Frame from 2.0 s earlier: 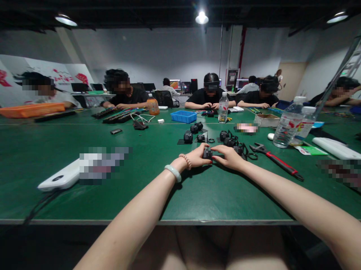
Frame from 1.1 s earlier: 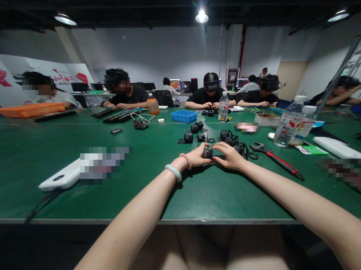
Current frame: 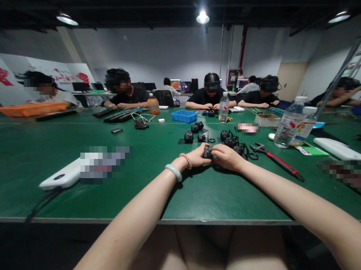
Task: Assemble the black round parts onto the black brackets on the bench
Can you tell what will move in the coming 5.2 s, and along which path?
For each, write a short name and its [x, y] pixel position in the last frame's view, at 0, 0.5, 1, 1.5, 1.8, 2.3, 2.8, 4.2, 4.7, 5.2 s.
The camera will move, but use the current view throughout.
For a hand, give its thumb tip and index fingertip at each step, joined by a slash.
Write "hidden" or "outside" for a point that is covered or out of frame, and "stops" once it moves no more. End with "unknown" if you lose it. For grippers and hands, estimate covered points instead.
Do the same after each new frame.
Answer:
right hand: [216, 159]/[211, 157] [216, 159]/[212, 153] [215, 159]/[212, 151] [216, 158]/[213, 150] [216, 158]/[213, 150] [217, 160]/[213, 154] [215, 159]/[212, 158] [216, 159]/[213, 152] stops

